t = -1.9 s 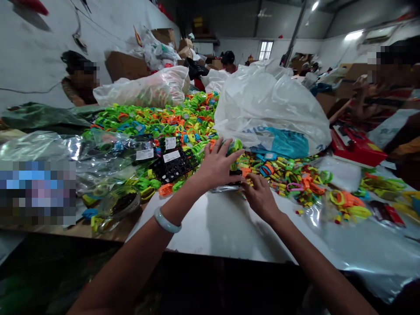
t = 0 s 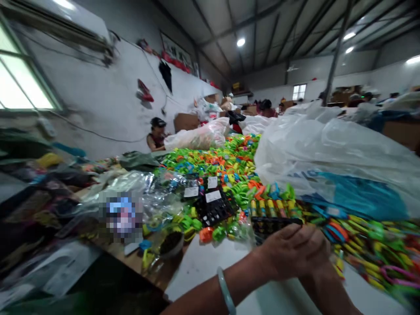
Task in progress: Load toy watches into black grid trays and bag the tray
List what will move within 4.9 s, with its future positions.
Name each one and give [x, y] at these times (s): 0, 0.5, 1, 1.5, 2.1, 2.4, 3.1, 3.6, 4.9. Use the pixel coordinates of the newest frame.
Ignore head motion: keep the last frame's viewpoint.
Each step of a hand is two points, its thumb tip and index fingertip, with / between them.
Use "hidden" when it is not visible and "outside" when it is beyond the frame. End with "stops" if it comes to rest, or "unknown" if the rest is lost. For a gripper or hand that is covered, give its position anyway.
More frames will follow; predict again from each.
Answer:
black tray of toy watches in a clear bag: [276, 219] [278, 206] [276, 201] [276, 203] [279, 205] [277, 203] [283, 207] [281, 208] [278, 231]
left hand: [310, 258]/[325, 246] [298, 236]/[323, 234] [296, 231]/[309, 231] [300, 230]/[307, 227] [301, 232]/[308, 230] [300, 233]/[307, 230] [301, 235]/[314, 236] [296, 241]/[322, 246] [255, 254]/[260, 256]
right hand: [278, 240]/[280, 229] [305, 253]/[290, 238] [300, 251]/[292, 242] [305, 246]/[298, 243] [295, 253]/[287, 246] [293, 260]/[288, 245] unknown

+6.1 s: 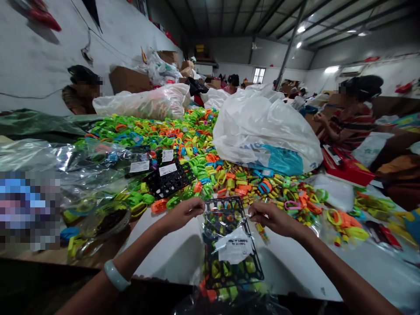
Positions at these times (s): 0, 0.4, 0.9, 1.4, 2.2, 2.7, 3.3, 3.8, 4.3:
black tray of toy watches in a clear bag: [230, 245] [230, 251] [227, 211] [226, 225] [229, 228] [221, 214] [219, 214] [224, 211] [225, 215]
left hand: [205, 210]/[203, 213] [206, 202]/[204, 206] [186, 190]/[193, 198] [193, 217]/[189, 217] [196, 209]/[192, 219] [187, 191]/[187, 201] [201, 191]/[202, 190] [208, 190]/[206, 192] [201, 193]/[199, 197]
right hand: [253, 217]/[251, 217] [246, 210]/[237, 203] [276, 194]/[262, 197] [266, 215]/[263, 223] [260, 209]/[252, 217] [257, 203]/[253, 206] [260, 202]/[248, 200] [258, 194]/[249, 195] [223, 222]/[216, 187]

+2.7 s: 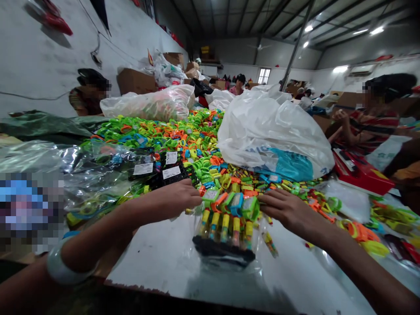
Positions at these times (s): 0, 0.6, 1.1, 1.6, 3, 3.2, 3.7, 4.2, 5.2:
black tray of toy watches in a clear bag: [227, 227] [225, 226] [231, 224] [232, 228] [238, 233] [237, 224] [241, 218] [246, 216] [235, 272]
left hand: [191, 201]/[192, 212] [206, 200]/[207, 198] [213, 200]/[211, 201] [206, 202]/[204, 206] [218, 189]/[217, 196] [218, 189]/[216, 194] [214, 184]/[213, 189] [218, 143]/[214, 149] outside
right hand: [267, 216]/[262, 219] [270, 215]/[257, 212] [267, 206]/[258, 206] [230, 239]/[222, 198] [229, 204]/[224, 195] [242, 190]/[244, 196] [281, 187]/[277, 195] [282, 147]/[293, 150] outside

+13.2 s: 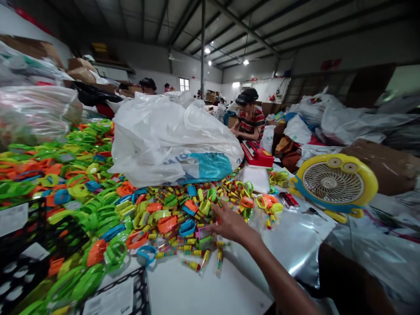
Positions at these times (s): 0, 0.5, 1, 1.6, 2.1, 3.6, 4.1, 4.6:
blue toy watch with tube: hidden hidden hidden hidden hidden [144, 262] [151, 264] [159, 266]
right hand: [209, 229]/[213, 205] [210, 198]/[217, 179] [196, 178]/[204, 165] [177, 180]/[185, 161] [218, 196]/[215, 183] [161, 263]/[151, 259] unknown

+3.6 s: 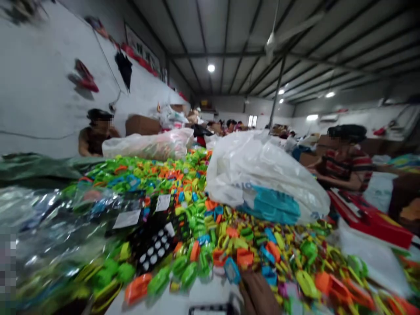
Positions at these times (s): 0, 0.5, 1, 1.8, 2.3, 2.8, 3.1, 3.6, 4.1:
empty black grid tray: [211, 311] hidden hidden outside outside outside outside outside outside
blue toy watch with tube: [232, 270] [240, 277] [251, 285] [242, 297] [219, 298] [211, 303] [205, 304] [200, 304] [202, 313]

